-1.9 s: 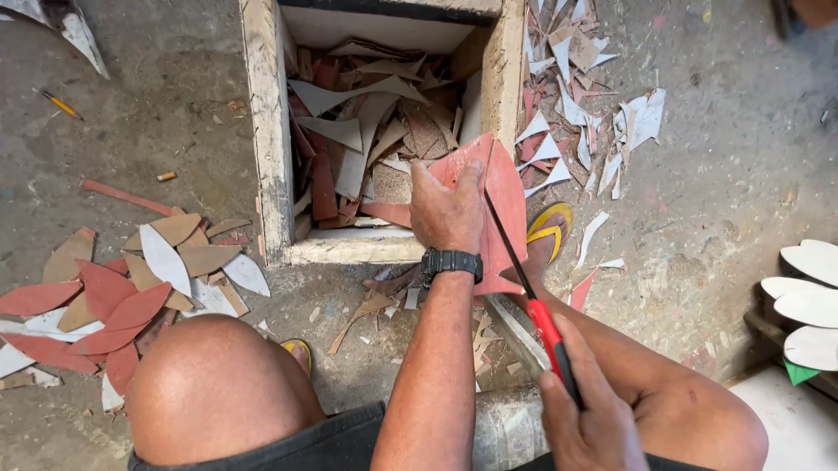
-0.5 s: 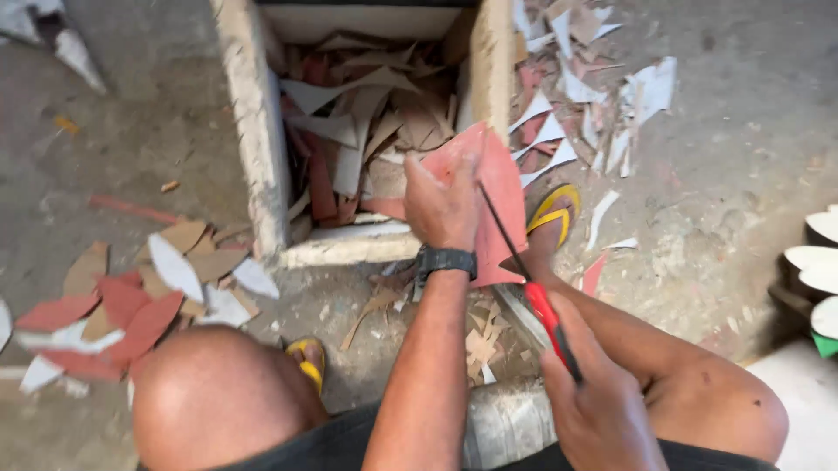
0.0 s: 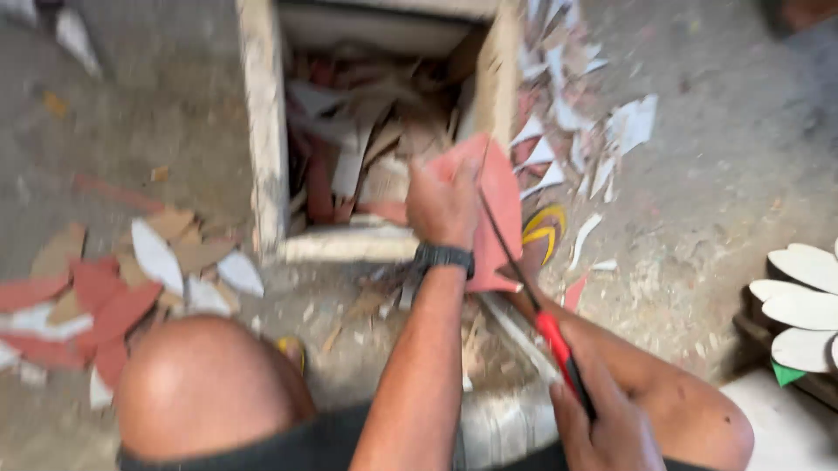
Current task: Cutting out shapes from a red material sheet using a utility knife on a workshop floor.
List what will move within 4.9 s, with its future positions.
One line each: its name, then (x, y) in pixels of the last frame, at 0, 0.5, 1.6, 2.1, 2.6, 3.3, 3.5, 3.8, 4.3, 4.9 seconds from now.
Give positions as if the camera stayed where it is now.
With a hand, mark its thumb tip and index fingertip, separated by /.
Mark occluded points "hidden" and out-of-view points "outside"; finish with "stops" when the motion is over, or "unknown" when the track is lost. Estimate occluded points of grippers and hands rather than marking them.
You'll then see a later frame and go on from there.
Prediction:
red-handled hand saw: (545, 321) (518, 284) (519, 288) (523, 288) (511, 280) (506, 253) (508, 245) (504, 249) (540, 298) (554, 338)
left hand: (465, 158)/(433, 168) (470, 158)/(434, 166) (469, 154)/(439, 158) (472, 153)/(442, 163) (463, 149)/(429, 160) (473, 151)/(442, 160) (477, 148)/(444, 156) (475, 145)/(444, 153) (471, 148)/(436, 159) (474, 149)/(444, 161)
right hand: (557, 388)/(559, 323) (531, 346)/(537, 285) (526, 367)/(535, 302) (541, 374)/(531, 300) (524, 354)/(528, 291) (515, 318)/(521, 256) (524, 304)/(526, 248) (508, 306)/(519, 249) (548, 375)/(546, 305) (571, 427)/(577, 368)

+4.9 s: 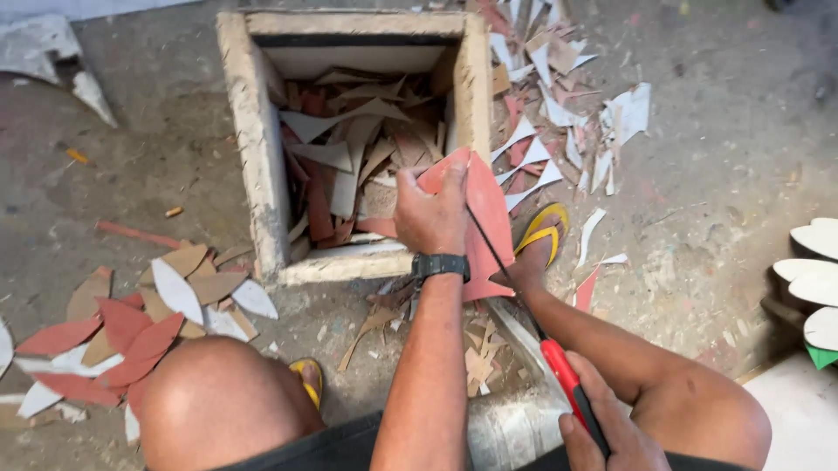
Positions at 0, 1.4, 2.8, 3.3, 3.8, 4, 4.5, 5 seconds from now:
red-handled hand saw: (550, 348) (496, 264) (568, 367) (494, 259) (491, 256) (485, 244) (486, 235) (488, 243)
right hand: (571, 437)/(573, 377) (506, 332)/(510, 274) (589, 441)/(591, 382) (511, 312)/(504, 260) (499, 304)/(499, 252) (493, 290)/(494, 243) (495, 280)/(499, 237) (498, 296)/(500, 248)

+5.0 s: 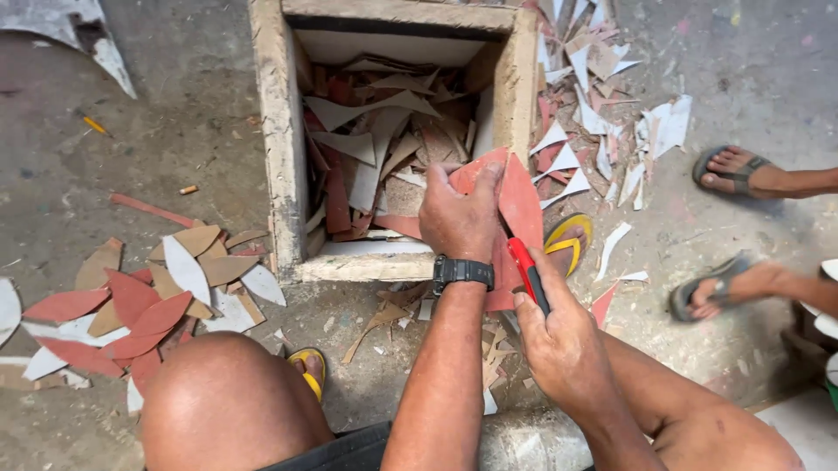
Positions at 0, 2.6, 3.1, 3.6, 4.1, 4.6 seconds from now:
red-handled hand saw: (516, 247) (597, 394) (574, 359) (547, 319) (514, 270) (512, 266)
left hand: (491, 166)/(460, 175) (486, 162)/(457, 168) (492, 156)/(460, 163) (496, 162)/(462, 168) (474, 164)/(437, 155) (486, 169)/(440, 174)
right hand: (523, 305)/(528, 253) outside/(619, 409) unknown

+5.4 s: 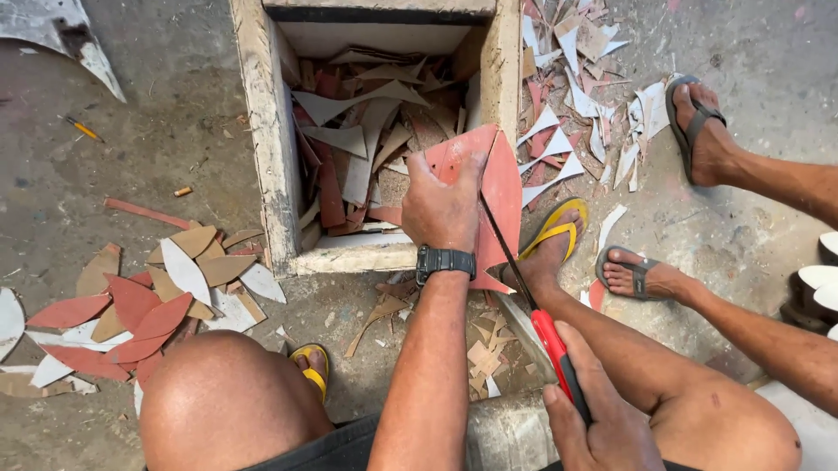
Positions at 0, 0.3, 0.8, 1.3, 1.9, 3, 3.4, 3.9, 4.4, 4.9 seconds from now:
red-handled hand saw: (541, 319) (533, 307) (511, 253) (557, 337) (534, 296) (518, 281) (513, 277) (514, 264) (514, 257) (516, 265)
left hand: (473, 158)/(441, 170) (477, 160)/(438, 172) (481, 156)/(440, 169) (483, 147)/(441, 162) (479, 152)/(439, 164) (459, 157)/(423, 161) (466, 151)/(422, 124) (487, 161)/(416, 129) (496, 158)/(431, 157) (481, 170)/(429, 153)
right hand: (530, 375)/(529, 309) (524, 338)/(518, 277) (518, 319)/(522, 257) (573, 424)/(579, 357) (543, 369)/(550, 303) (524, 346)/(533, 289) (520, 342)/(529, 282) (520, 327)/(525, 267) stops

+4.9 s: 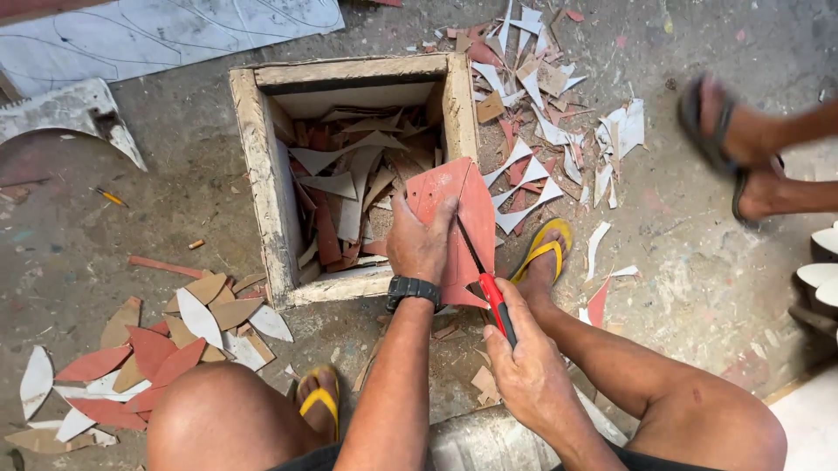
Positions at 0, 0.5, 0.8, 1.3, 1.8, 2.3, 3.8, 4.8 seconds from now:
red-handled hand saw: (487, 283) (517, 318) (509, 322) (499, 311) (494, 323) (518, 368) (507, 349) (517, 350)
red sheet piece: (453, 228) (470, 247) (472, 261) (461, 251) (456, 260) (458, 262) (466, 264) (457, 256)
left hand: (452, 204)/(408, 193) (462, 237)/(424, 219) (466, 286)/(417, 231) (472, 292)/(421, 223) (473, 291)/(416, 212) (470, 286)/(414, 207) (454, 271)/(430, 206) (475, 290)/(417, 204)
right hand: (495, 341)/(497, 286) (529, 390)/(527, 329) (517, 369)/(511, 317) (506, 368)/(501, 313) (508, 372)/(508, 314) (537, 425)/(534, 358) (529, 395)/(516, 328) (539, 412)/(530, 343)

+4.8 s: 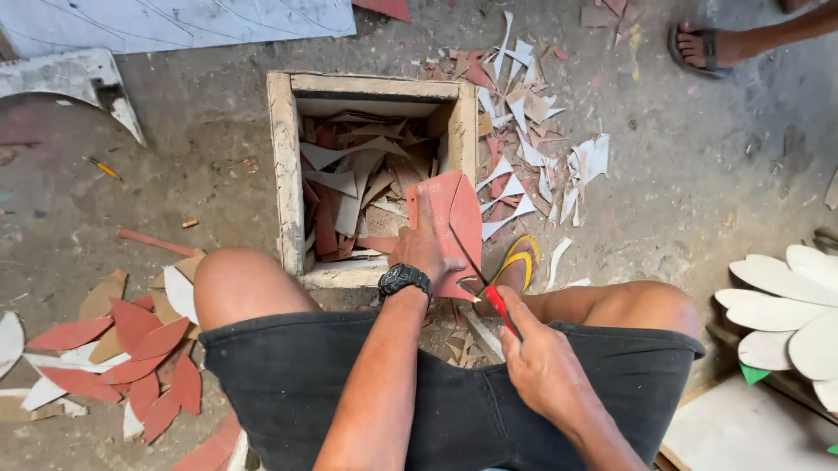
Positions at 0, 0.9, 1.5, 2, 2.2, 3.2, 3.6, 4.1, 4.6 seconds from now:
red-handled hand saw: (492, 293) (484, 291) (498, 297) (509, 320) (478, 281) (477, 268) (467, 263) (460, 250) (458, 248)
red sheet piece: (445, 232) (440, 231) (447, 226) (440, 228) (441, 232) (450, 232) (440, 226) (436, 214) (433, 212)
right hand: (507, 337)/(502, 290) (501, 335)/(499, 290) (511, 347)/(506, 299) (525, 373)/(523, 323) (495, 322)/(488, 277) (481, 300)/(475, 260) (475, 300)/(471, 260) (465, 281)/(466, 242) (463, 278)/(461, 241)

